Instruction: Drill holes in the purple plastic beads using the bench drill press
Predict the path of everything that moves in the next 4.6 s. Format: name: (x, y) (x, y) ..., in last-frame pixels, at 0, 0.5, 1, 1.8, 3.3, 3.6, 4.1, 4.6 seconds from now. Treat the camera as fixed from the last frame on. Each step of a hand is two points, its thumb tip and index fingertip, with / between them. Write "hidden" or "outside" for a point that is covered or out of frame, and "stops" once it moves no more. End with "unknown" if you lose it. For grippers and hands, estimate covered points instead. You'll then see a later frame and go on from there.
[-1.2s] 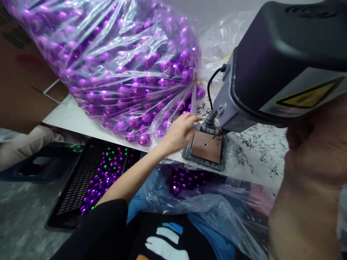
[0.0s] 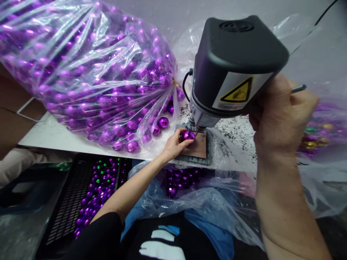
drill press feed lever with red grip: (283, 93) (284, 95) (257, 136) (246, 141) (282, 90) (281, 75) (279, 74) (279, 73)
shiny purple bead: (188, 136) (196, 140) (195, 140) (196, 141) hidden hidden hidden hidden
shiny purple bead: (163, 123) (163, 123) (163, 123) (163, 123) (168, 121) (178, 137) (184, 137) (191, 137)
left hand: (192, 140)/(187, 131) (200, 147)/(196, 133) (200, 144)/(195, 135) (200, 144)/(194, 135) (173, 126)/(170, 116) (178, 136)/(181, 129) (186, 137)/(184, 131) (192, 142)/(188, 130)
right hand: (270, 71)/(262, 104) (271, 74)/(253, 102) (245, 124)/(236, 127) (239, 131)/(234, 132) (265, 70)/(261, 101) (262, 58)/(269, 90) (257, 57)/(268, 86) (262, 54)/(266, 87)

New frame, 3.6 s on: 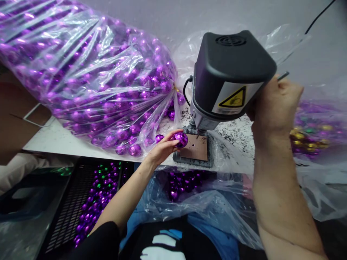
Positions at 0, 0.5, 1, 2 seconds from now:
shiny purple bead: (180, 139) (186, 140) (193, 140) (197, 143)
left hand: (180, 139)/(182, 132) (188, 140)/(185, 135) (194, 145)/(189, 133) (200, 147)/(195, 136)
right hand: (256, 67)/(265, 95) (252, 66)/(263, 92) (256, 64)/(261, 92) (257, 62)/(257, 92)

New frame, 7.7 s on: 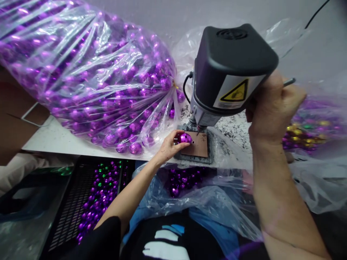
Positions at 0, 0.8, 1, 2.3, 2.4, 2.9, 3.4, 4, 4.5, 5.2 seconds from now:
drill press feed lever with red grip: hidden (275, 87) (275, 88) (249, 136) (248, 137) (244, 138) (278, 91) (277, 85) (276, 82) (274, 77)
shiny purple bead: (185, 139) (193, 140) (196, 141) (197, 141) (197, 141) (197, 141) (196, 140) (191, 148) (190, 136) (191, 135)
left hand: (190, 143)/(185, 133) (199, 144)/(196, 133) (200, 145)/(197, 134) (200, 146)/(196, 136) (200, 145)/(196, 136) (200, 145)/(196, 136) (201, 146)/(196, 135) (198, 153)/(191, 138) (193, 137)/(191, 131) (194, 136)/(191, 130)

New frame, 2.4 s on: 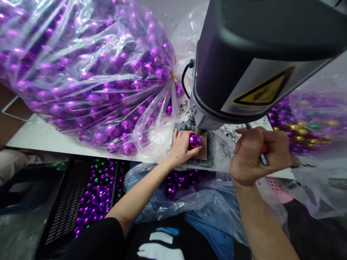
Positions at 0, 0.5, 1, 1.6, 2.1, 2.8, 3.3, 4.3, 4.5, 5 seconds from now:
drill press feed lever with red grip: (260, 147) (253, 147) (316, 89) (312, 80) (311, 75) (309, 68) (310, 61) (260, 145) (257, 146) (245, 146)
shiny purple bead: (195, 142) (195, 141) (195, 140) (189, 150) (188, 135) (189, 135) (194, 140) stops
left hand: (199, 146)/(195, 136) (199, 146)/(195, 136) (199, 148)/(195, 135) (196, 156)/(189, 139) (191, 138)/(189, 130) (192, 137)/(190, 129) (199, 145)/(195, 133) stops
right hand: (250, 132)/(242, 135) (243, 136)/(236, 137) (302, 63)/(282, 107) (294, 58)/(292, 95) (292, 51)/(282, 93) (286, 43)/(287, 86) (291, 36)/(294, 82) (248, 136)/(240, 130) (245, 138)/(239, 131) (237, 142)/(232, 136)

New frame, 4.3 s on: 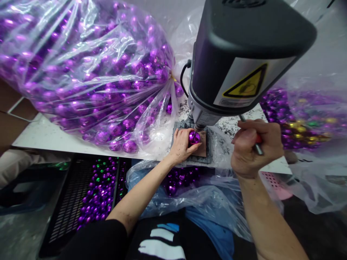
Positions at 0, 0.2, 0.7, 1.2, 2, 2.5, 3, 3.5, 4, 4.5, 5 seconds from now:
drill press feed lever with red grip: (253, 138) (251, 139) (240, 140) (255, 118) (291, 64) (291, 63) (289, 63) (287, 62) (291, 72) (295, 84) (255, 137)
shiny purple bead: (194, 137) (194, 137) (194, 137) (188, 148) hidden hidden hidden hidden hidden hidden hidden
shiny purple bead: hidden hidden hidden hidden hidden hidden (161, 134) (183, 137) (191, 138) (194, 138) (194, 138)
left hand: (199, 142)/(195, 132) (199, 143)/(194, 132) (199, 142)/(194, 132) (195, 154)/(189, 139) (134, 139)/(126, 131) (158, 141)/(162, 132) (165, 139)/(162, 129) (188, 140)/(186, 131) (196, 142)/(192, 131) (198, 142)/(195, 133) (198, 142)/(194, 133)
right hand: (242, 130)/(235, 125) (240, 132)/(235, 126) (232, 136)/(228, 131) unknown

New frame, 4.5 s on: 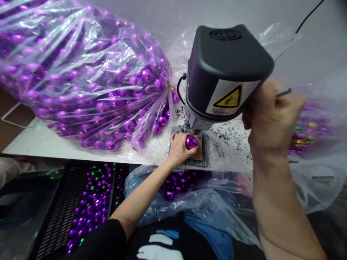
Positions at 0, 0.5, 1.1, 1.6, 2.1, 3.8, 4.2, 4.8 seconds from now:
drill press feed lever with red grip: (270, 96) (244, 140) (238, 142) (266, 107) (272, 89) hidden (270, 86) (243, 139)
shiny purple bead: (191, 142) (191, 142) (190, 143) (190, 142) (179, 179) hidden hidden hidden
left hand: (195, 146)/(192, 138) (195, 147)/(191, 138) (195, 146)/(191, 138) (195, 146)/(191, 137) (180, 155)/(176, 140) (192, 149)/(190, 136) (195, 146)/(191, 136) (195, 146)/(191, 137)
right hand: (257, 81)/(253, 107) (234, 134)/(226, 131) (229, 140)/(225, 133) (263, 94)/(241, 113) (263, 71)/(245, 100) unknown

